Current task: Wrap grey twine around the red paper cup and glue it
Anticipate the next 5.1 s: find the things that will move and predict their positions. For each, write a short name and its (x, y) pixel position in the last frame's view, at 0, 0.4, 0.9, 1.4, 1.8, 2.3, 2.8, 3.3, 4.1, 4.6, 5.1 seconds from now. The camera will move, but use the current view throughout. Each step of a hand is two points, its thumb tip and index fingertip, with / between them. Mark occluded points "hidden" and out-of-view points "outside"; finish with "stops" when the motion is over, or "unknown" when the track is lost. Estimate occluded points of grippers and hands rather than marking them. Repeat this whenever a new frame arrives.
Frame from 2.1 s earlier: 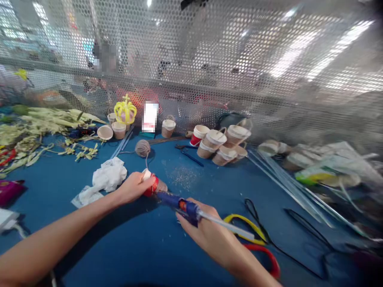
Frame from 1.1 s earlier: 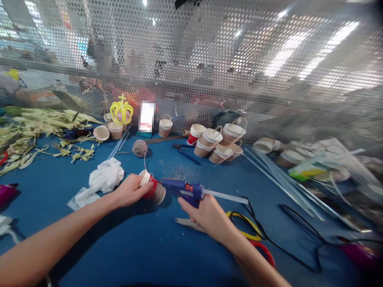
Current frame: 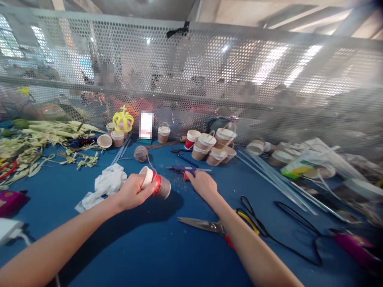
red paper cup wrapped in grey twine: (156, 183) (164, 195) (161, 192) (163, 196) (163, 195) (164, 195) (163, 192) (156, 183) (160, 187) (158, 199) (160, 196)
left hand: (155, 184)/(142, 193) (163, 200)/(153, 210) (162, 182)/(156, 191) (164, 193)/(163, 196) (165, 193)/(162, 196) (163, 198)/(153, 204) (160, 201)/(152, 208) (155, 176)/(157, 178) (160, 192)/(163, 186) (164, 189)/(162, 193) (164, 188)/(163, 195)
right hand: (187, 172)/(187, 172) (161, 174)/(150, 183) (176, 162)/(173, 166) (173, 163)/(169, 163) (174, 163)/(170, 163) (168, 169)/(164, 170) (165, 173)/(161, 173) (175, 157)/(168, 164) (166, 196)/(170, 178) (166, 213)/(162, 201) (166, 203)/(168, 189)

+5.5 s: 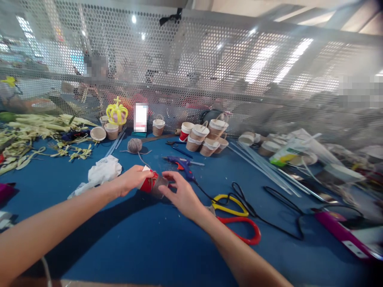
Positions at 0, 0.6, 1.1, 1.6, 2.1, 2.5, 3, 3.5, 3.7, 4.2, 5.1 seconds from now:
blue hot glue gun: (181, 164) (182, 159) (189, 171) (176, 187) (175, 191) (173, 194) (175, 191) (177, 190) (177, 190) (177, 189) (180, 186)
left hand: (156, 175)/(156, 180) (151, 179)/(153, 185) (150, 178)/(150, 186) (147, 175)/(149, 184) stops
right hand: (161, 185)/(163, 174) (183, 165)/(185, 160) (180, 181)/(179, 181) (175, 197)/(179, 204) (174, 199)/(177, 205) (174, 201)/(176, 205) (175, 199)/(178, 203) (175, 198)/(178, 204) (174, 199)/(177, 204) (176, 198)/(177, 202) (177, 195)/(179, 202)

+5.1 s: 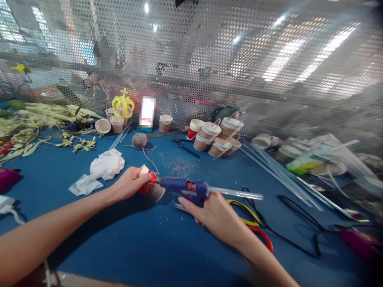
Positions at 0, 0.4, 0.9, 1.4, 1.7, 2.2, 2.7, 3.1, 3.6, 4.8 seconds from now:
red paper cup wrapped in grey twine: (151, 184) (151, 183) (152, 185) (151, 183) (150, 183) (151, 182) (151, 182) (151, 182) (151, 184) (156, 177)
blue hot glue gun: (188, 189) (187, 191) (190, 186) (187, 189) (185, 193) (180, 199) (183, 196) (180, 200) (187, 188) (190, 156)
left hand: (153, 176)/(150, 185) (153, 177)/(148, 186) (153, 176)/(150, 186) (152, 176)/(149, 184) (151, 176)/(152, 184) (152, 173)/(151, 184) (152, 175)/(152, 184) (151, 174)/(152, 185) (153, 176)/(148, 185) (156, 168)/(147, 178)
right hand: (182, 196)/(184, 204) (182, 198)/(183, 202) (182, 193)/(192, 209) (180, 196)/(186, 207) (180, 201)/(179, 204) (179, 205)/(180, 210) (181, 202)/(182, 208) (180, 205)/(181, 210) (181, 196)/(188, 208) (187, 159)/(188, 157)

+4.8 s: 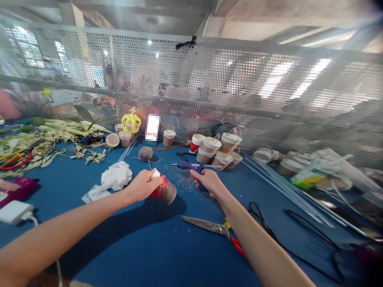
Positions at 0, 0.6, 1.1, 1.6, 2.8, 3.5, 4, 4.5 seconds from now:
red paper cup wrapped in grey twine: (163, 188) (167, 198) (169, 206) (164, 203) (167, 211) (166, 210) (170, 197) (181, 188)
left hand: (163, 180)/(155, 188) (164, 195)/(153, 206) (168, 198)/(160, 208) (164, 194)/(165, 198) (166, 205)/(162, 214) (163, 209)/(156, 215) (164, 188)/(162, 200) (142, 163)/(142, 158)
right hand: (191, 172)/(191, 170) (172, 173)/(167, 193) (169, 178)/(168, 182) (177, 182)/(174, 180) (172, 185)/(171, 185) (161, 190)/(162, 190) (179, 190)/(167, 187) (198, 182)/(183, 180)

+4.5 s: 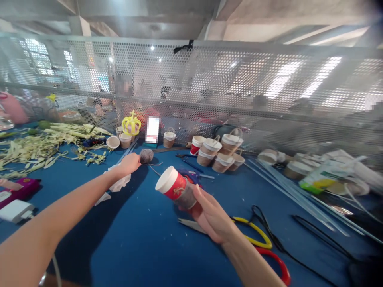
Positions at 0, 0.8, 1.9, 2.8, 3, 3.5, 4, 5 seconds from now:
red paper cup wrapped in grey twine: (177, 190) (187, 181) (161, 204) (161, 203) (157, 207) (156, 207) (156, 202) (150, 200)
blue hot glue gun: (191, 175) (191, 175) (191, 175) (191, 175) (191, 175) (191, 175) (191, 175) (184, 199)
left hand: (142, 165)/(142, 160) (122, 140)/(123, 141) (161, 211)/(163, 209) (164, 204)/(163, 205) (162, 196)/(159, 204) (158, 194)/(157, 203) (157, 195)/(155, 204) (151, 189)/(150, 195)
right hand: (194, 183)/(180, 182) (205, 177)/(191, 179) (167, 216)/(168, 193) (168, 212)/(169, 197) (162, 219)/(167, 199) (162, 215)/(165, 198) (190, 182)/(190, 180) (177, 209)/(183, 218)

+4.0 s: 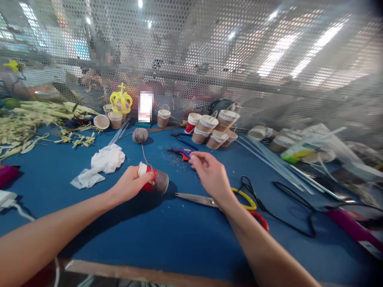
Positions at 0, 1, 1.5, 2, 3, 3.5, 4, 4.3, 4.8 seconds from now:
red paper cup wrapped in grey twine: (154, 179) (147, 179) (146, 178) (147, 179) (148, 179) stops
blue hot glue gun: (184, 153) (185, 175) (181, 184) (183, 185) (184, 185) (186, 181) (188, 178) stops
left hand: (155, 173)/(153, 182) (148, 168)/(146, 174) (150, 168)/(153, 173) (150, 170)/(154, 176) (152, 172)/(156, 179) (154, 172)/(152, 180) stops
right hand: (188, 159)/(187, 156) (176, 185)/(182, 192) (176, 192)/(185, 199) (179, 190)/(182, 197) (182, 189)/(184, 196) (185, 187)/(184, 193) (185, 186)/(187, 197) (184, 186)/(189, 199) (183, 186)/(191, 198)

